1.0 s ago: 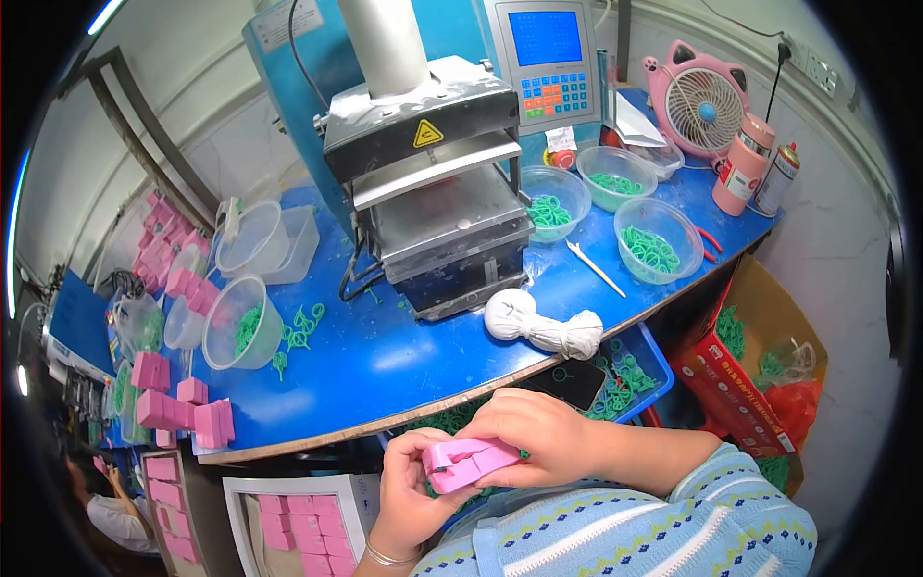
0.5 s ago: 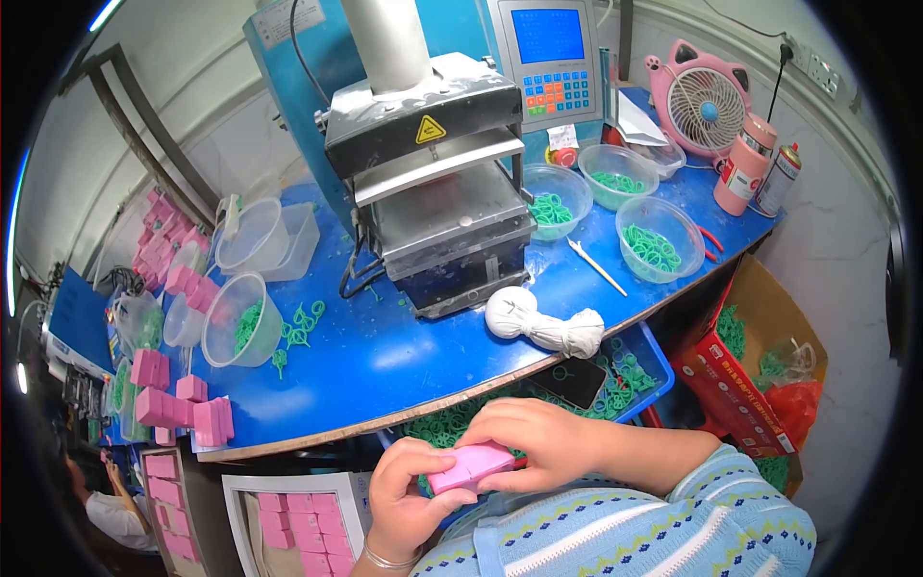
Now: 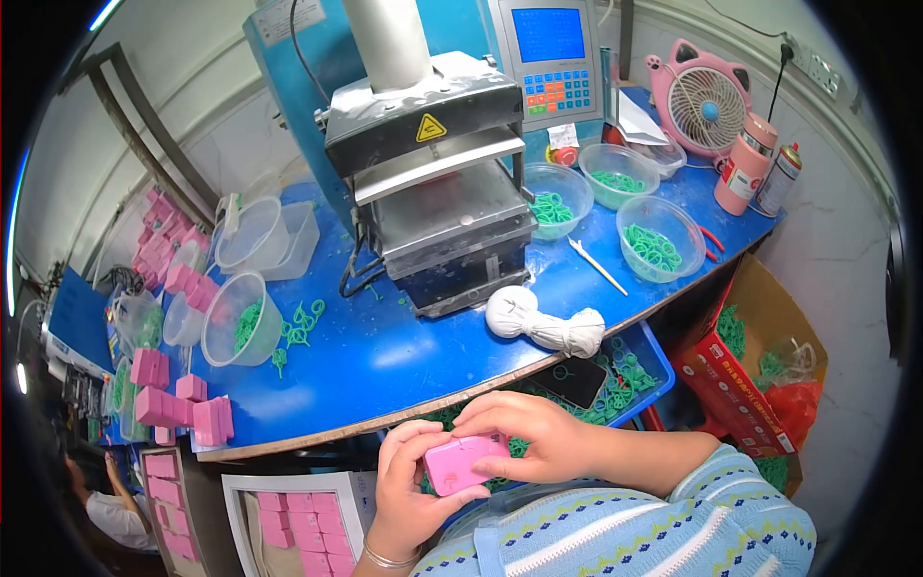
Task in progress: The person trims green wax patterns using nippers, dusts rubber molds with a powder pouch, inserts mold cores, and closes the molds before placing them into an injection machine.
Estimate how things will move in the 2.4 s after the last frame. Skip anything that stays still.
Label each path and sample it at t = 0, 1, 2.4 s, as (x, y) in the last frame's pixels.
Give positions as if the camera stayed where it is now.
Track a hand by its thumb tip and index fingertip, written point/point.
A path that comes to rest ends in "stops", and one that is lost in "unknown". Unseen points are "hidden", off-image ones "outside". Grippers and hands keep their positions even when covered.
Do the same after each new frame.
left hand: (493, 494)/(443, 437) (494, 495)/(456, 434) (473, 482)/(443, 452)
right hand: (480, 465)/(467, 438) (494, 447)/(489, 435) (487, 478)/(460, 433)

